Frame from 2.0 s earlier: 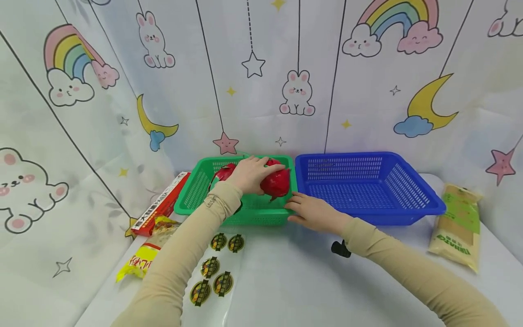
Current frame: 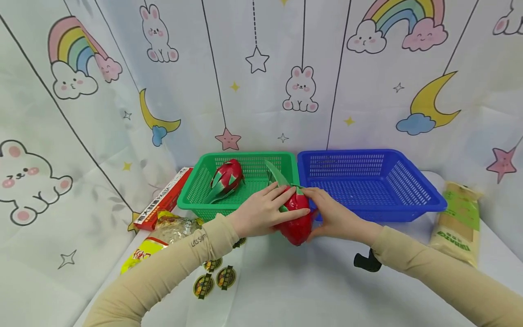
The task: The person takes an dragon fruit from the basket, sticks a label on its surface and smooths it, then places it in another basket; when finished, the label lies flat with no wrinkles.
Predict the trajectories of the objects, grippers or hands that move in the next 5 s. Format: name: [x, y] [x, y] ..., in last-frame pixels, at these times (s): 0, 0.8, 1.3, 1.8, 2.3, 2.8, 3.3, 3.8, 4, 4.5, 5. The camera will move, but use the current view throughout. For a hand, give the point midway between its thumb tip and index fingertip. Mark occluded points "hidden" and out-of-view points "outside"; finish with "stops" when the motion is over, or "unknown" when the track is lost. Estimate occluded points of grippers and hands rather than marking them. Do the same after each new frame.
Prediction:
red dragon fruit: [294, 215] [300, 265] [301, 274] [301, 279] [301, 274] stops
left hand: [297, 221] [302, 269] [304, 280] [302, 284] [301, 281] [301, 278] [300, 274] [291, 267] [282, 253] [235, 240] [219, 251]
right hand: [302, 217] [310, 266] [311, 278] [310, 284] [309, 279] [310, 277] [311, 271] [310, 269] [311, 265] [310, 247] [308, 244]

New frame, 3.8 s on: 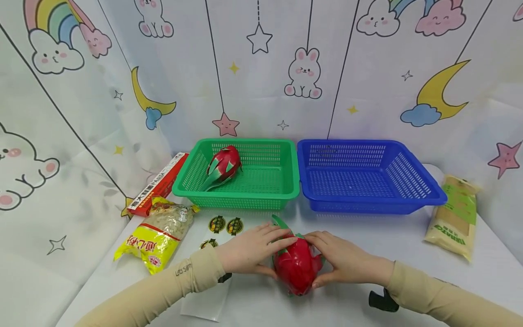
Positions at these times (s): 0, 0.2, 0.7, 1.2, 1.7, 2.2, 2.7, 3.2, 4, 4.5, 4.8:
white sheet of round stickers: [215, 247] [215, 247] [215, 247] [210, 266] [216, 270] [228, 266] [241, 245] [249, 237] [248, 246] [252, 242] [252, 240]
round black and gold sticker: [222, 267] [222, 267] [222, 267] [219, 268] [223, 276] [233, 271] [247, 246] [258, 240] [263, 238] [268, 237] [268, 239]
left hand: [289, 260] [279, 246] [232, 231] [215, 241] [222, 238] [227, 249] [244, 226] [251, 222] [252, 214] [256, 213] [257, 213]
right hand: [308, 263] [308, 259] [308, 240] [306, 238] [305, 240] [302, 244] [284, 249] [268, 244] [265, 234] [268, 233] [271, 236]

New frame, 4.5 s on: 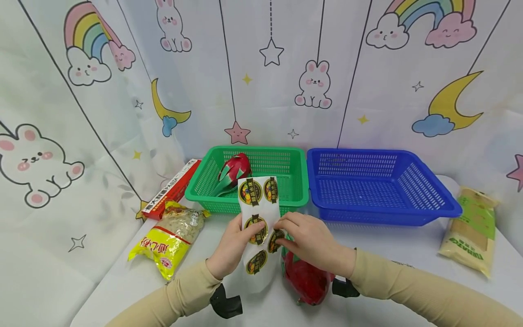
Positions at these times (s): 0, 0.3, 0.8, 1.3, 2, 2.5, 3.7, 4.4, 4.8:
white sheet of round stickers: [262, 234] [262, 233] [260, 233] [252, 247] [243, 262] [232, 257] [228, 262] [229, 252] [229, 252]
round black and gold sticker: [276, 241] [277, 242] [277, 247] [283, 237] [290, 235] [294, 235] [325, 250] [320, 269] [312, 265]
left hand: [266, 217] [266, 217] [262, 217] [253, 229] [242, 247] [228, 245] [236, 235] [316, 270] [304, 266]
right hand: [277, 238] [279, 241] [284, 246] [288, 240] [295, 238] [300, 237] [334, 252] [329, 268] [318, 265]

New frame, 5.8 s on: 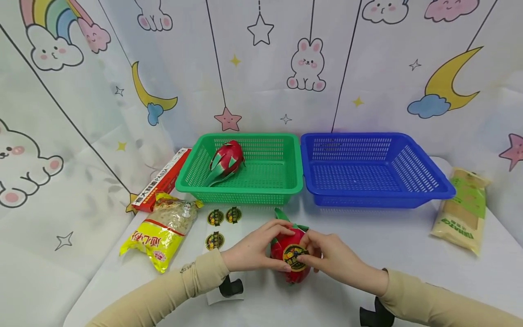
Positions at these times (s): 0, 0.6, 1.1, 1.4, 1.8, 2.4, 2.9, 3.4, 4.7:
left hand: [294, 253] [296, 251] [295, 252] [294, 251] [295, 244] [297, 243] [296, 239] [301, 253] [294, 253]
right hand: [301, 258] [302, 241] [300, 243] [302, 242] [301, 241] [299, 243] [304, 237] [302, 250] [301, 249]

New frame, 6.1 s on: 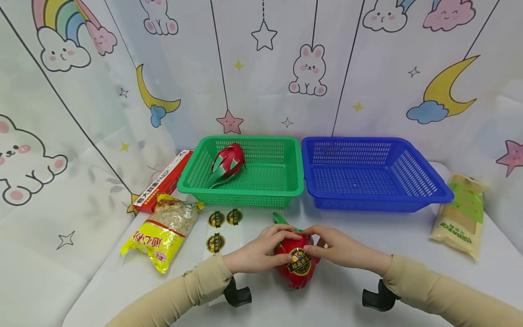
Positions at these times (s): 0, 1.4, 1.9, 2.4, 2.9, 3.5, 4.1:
red dragon fruit: [296, 258] [295, 259] [291, 256] [289, 255] [290, 254] [292, 253] [311, 252]
left hand: [298, 250] [290, 242] [287, 249] [291, 253] [296, 253] [278, 252] [278, 244]
right hand: [303, 244] [298, 249] [291, 255] [290, 257] [292, 254] [295, 256] [316, 253]

